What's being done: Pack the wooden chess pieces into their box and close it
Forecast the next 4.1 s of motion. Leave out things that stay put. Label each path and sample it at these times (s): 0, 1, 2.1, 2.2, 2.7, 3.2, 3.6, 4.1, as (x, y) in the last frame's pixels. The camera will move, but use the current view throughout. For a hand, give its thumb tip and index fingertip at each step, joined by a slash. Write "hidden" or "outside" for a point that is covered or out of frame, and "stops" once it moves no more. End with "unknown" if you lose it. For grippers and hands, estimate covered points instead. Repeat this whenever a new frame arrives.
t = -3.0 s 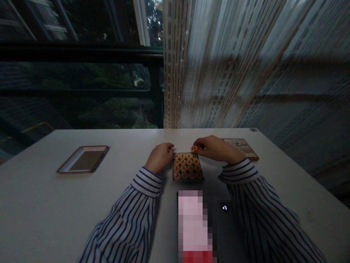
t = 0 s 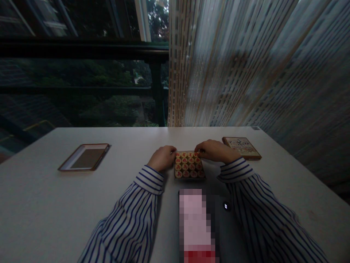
left hand: (176, 153)/(178, 152) (177, 153)/(178, 152) (177, 153)/(178, 152) (178, 153)/(178, 152) (177, 152)/(177, 150) (174, 156)/(174, 151) (172, 166)/(171, 161) (174, 169)/(175, 163)
right hand: (200, 154)/(196, 153) (201, 153)/(198, 152) (201, 159)/(195, 159) (201, 159)/(195, 159) (203, 156)/(197, 155) (208, 165)/(203, 162) (207, 170)/(200, 165) (206, 170)/(199, 167)

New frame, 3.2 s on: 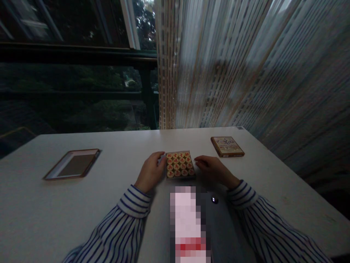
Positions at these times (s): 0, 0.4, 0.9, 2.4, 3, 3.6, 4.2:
left hand: (165, 157)/(165, 153) (163, 167)/(163, 162) (166, 169)/(167, 164) stops
right hand: (197, 163)/(194, 161) (197, 168)/(190, 164) (196, 169)/(190, 166) (196, 167)/(190, 161) (197, 167)/(190, 160) (195, 169)/(188, 164) (194, 168)/(187, 164)

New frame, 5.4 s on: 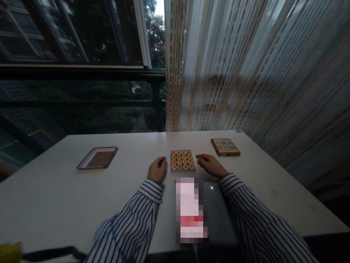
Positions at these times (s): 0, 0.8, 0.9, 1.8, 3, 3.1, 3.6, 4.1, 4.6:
left hand: (166, 161)/(166, 158) (165, 166)/(167, 161) (165, 166)/(166, 162) (123, 164)/(124, 159) (76, 168)/(76, 165) (77, 168)/(77, 165) (80, 168)/(81, 165) (80, 168)/(81, 165) (79, 165)/(79, 162)
right hand: (199, 160)/(195, 158) (198, 160)/(195, 158) (198, 159)/(195, 158) (157, 150)/(155, 150) (112, 161)/(114, 164) (110, 161)/(111, 163) (107, 161)/(107, 163) (109, 161)/(104, 159) (108, 156)/(105, 153)

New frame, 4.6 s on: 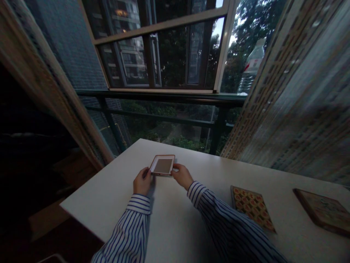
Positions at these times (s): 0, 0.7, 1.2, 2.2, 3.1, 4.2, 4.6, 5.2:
printed chess box lid: (162, 165) (176, 161) (191, 162) (217, 167) (236, 171) (235, 171) (237, 172) (239, 169)
left hand: (150, 171)/(149, 168) (162, 167)/(161, 164) (177, 167)/(175, 163) (205, 172)/(202, 168) (223, 177)/(220, 173) (219, 178)/(216, 174) (221, 179)/(217, 174) (218, 175)/(215, 171)
right hand: (172, 171)/(169, 166) (187, 170)/(183, 162) (204, 172)/(200, 163) (233, 179)/(229, 168) (255, 187)/(249, 174) (257, 184)/(250, 171) (260, 186)/(251, 173) (262, 186)/(254, 175)

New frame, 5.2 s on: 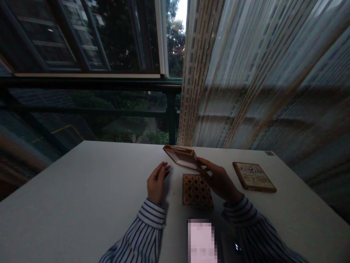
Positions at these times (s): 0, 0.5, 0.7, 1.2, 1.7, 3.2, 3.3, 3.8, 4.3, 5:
printed chess box lid: (182, 157) (177, 166) (177, 167) (178, 170) (178, 170) (183, 170) (183, 171) (182, 173) (184, 178) (185, 169)
left hand: (164, 168)/(164, 163) (158, 166)/(164, 160) (156, 165)/(164, 162) (160, 165)/(165, 164) (160, 166)/(165, 165) (164, 170)/(165, 166) (164, 171)/(164, 167) (163, 173)/(161, 169) (164, 173)/(163, 169) (179, 187)/(167, 167)
right hand: (200, 170)/(195, 159) (199, 175)/(191, 166) (198, 177)/(190, 168) (198, 177)/(191, 171) (198, 177)/(191, 169) (203, 168)/(198, 164) (203, 169)/(199, 165) (201, 171)/(198, 168) (199, 175)/(197, 170) (202, 170)/(200, 162)

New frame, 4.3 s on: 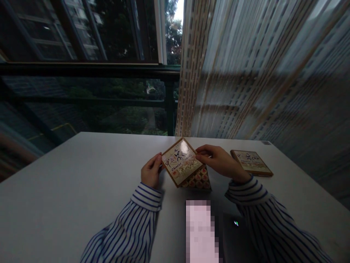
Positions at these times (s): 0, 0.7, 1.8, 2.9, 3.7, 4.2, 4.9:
printed chess box lid: (182, 161) (183, 151) (183, 149) (194, 163) (195, 168) (195, 169) (194, 171)
left hand: (161, 156)/(161, 154) (177, 168)/(165, 151) (176, 169)/(177, 158) (183, 178)/(183, 165) (185, 181)/(185, 168) (184, 183)/(184, 170) (184, 183)/(185, 172)
right hand: (197, 156)/(194, 153) (199, 151)/(198, 145) (201, 157)/(197, 145) (211, 182)/(206, 166) (211, 185)/(205, 171) (211, 186)/(204, 173) (211, 186)/(202, 174)

